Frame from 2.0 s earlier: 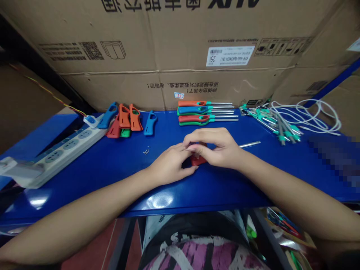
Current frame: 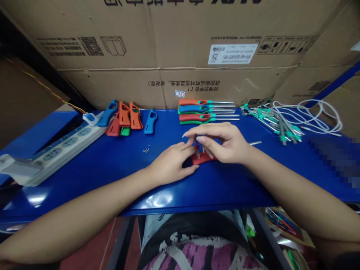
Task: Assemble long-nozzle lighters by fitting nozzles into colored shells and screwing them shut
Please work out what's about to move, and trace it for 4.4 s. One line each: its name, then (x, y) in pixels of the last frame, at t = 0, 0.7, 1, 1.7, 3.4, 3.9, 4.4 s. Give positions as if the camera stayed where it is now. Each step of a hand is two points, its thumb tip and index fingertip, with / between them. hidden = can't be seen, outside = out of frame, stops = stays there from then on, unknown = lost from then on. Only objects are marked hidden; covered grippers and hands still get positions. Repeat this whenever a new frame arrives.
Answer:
red long-nozzle lighter: (202, 157) (201, 158) (202, 155) (201, 114) (198, 113) stops
small screwdriver: (200, 148) (202, 144) (243, 119) (259, 120) (251, 126) stops
blue lighter shell half: (150, 123) (150, 123) (150, 123) (150, 123) hidden (203, 152) (203, 149)
blue lighter shell half: (150, 121) (150, 121) (150, 121) (150, 121) hidden (200, 150) (200, 145)
left hand: (197, 166)/(196, 160) (196, 165)/(198, 158) (183, 163)/(189, 151) (194, 115)/(198, 113) unknown
right hand: (199, 139)/(186, 138) (192, 149)/(192, 145) (241, 119)/(239, 117) (259, 120)/(255, 112) (245, 125)/(239, 121) (220, 154)/(211, 147) (218, 150)/(218, 150)

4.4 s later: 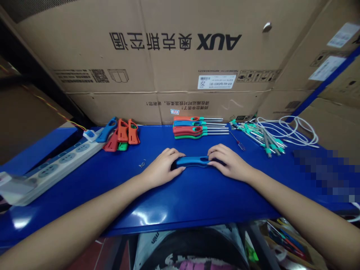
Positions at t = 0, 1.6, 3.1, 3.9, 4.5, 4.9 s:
blue lighter shell half: (192, 163) (198, 172) (184, 168) (189, 165) stops
blue lighter shell half: (192, 159) (185, 153) stops
metal nozzle with green tip and wires: hidden hidden (236, 141) (209, 158) (209, 161) (208, 163)
left hand: (185, 168)/(187, 158) (188, 177)/(188, 169) (175, 173)/(173, 166) (186, 164)/(190, 152) (183, 162)/(186, 161) (182, 164)/(186, 163)
right hand: (210, 163)/(210, 163) (260, 138)/(263, 134) (233, 143)/(233, 142) (212, 161)/(209, 159) (213, 162)/(210, 162) (212, 163)/(207, 163)

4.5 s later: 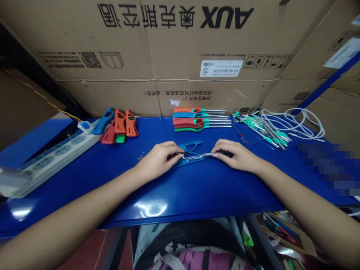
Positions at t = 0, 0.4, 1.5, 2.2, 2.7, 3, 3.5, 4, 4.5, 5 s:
left hand: (183, 156)/(187, 154) (182, 157)/(186, 156) (182, 159)/(187, 157) (183, 160)/(186, 159) (182, 160)/(186, 159) (183, 159)/(186, 158) (184, 158)/(186, 159) (184, 166)/(184, 156) (182, 166)/(184, 155) (185, 169)/(189, 167)
right hand: (215, 155)/(211, 155) (214, 156)/(208, 156) (213, 158)/(213, 160) (198, 163)/(201, 160) (199, 163)/(201, 161) (200, 164)/(202, 161) (200, 164)/(202, 162) (200, 165)/(202, 163) (204, 164)/(203, 164) (200, 162)/(199, 163)

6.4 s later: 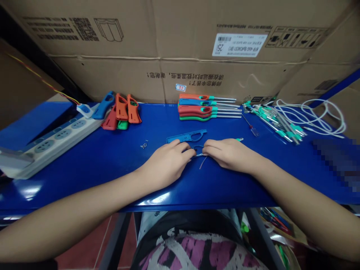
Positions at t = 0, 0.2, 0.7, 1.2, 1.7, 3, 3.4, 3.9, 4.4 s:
metal nozzle with green tip and wires: (218, 149) (219, 149) (218, 148) (219, 149) (218, 149) (220, 148) (219, 146) (227, 148) (227, 148)
right hand: (209, 153)/(204, 154) (211, 153)/(204, 155) (205, 153)/(203, 154) (207, 155)/(204, 156) (209, 157)/(206, 160) (205, 152)/(199, 152) (202, 158)/(195, 152) unknown

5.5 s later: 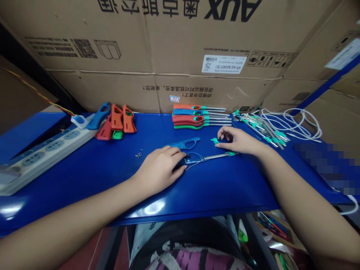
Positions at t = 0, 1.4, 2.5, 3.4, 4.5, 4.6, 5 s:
metal nozzle with green tip and wires: (218, 156) (213, 156) (231, 156) stops
small green trigger piece: (215, 141) (190, 159) (193, 161) stops
small piezo igniter: hidden hidden hidden hidden (251, 126) (251, 123) (202, 128)
left hand: (184, 166)/(186, 157) (184, 167)/(186, 160) (186, 170)/(193, 158) (179, 169)/(181, 160) (181, 167)/(188, 160) (182, 166)/(189, 159) (189, 160)/(190, 151)
right hand: (216, 146)/(220, 139) (198, 158)/(196, 162) (208, 146)/(204, 145) (261, 131)/(265, 127) (247, 127)/(248, 126) (249, 125)/(248, 123) (212, 138)/(205, 135)

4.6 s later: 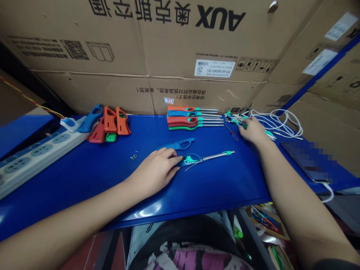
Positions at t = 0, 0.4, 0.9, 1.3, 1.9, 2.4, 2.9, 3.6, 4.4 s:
small piezo igniter: (242, 124) (197, 129) (180, 148) (173, 145) (181, 151) (185, 155) stops
left hand: (178, 167)/(185, 159) (185, 159)/(186, 152) (182, 148)/(181, 149) (175, 139)/(174, 151) (180, 146)/(184, 156) (186, 153)/(183, 165) (187, 155)/(185, 166) stops
right hand: (240, 126)/(239, 123) (206, 138)/(200, 136) (192, 167)/(184, 161) (191, 166)/(190, 167) (190, 160)/(189, 161) (190, 158)/(190, 158) stops

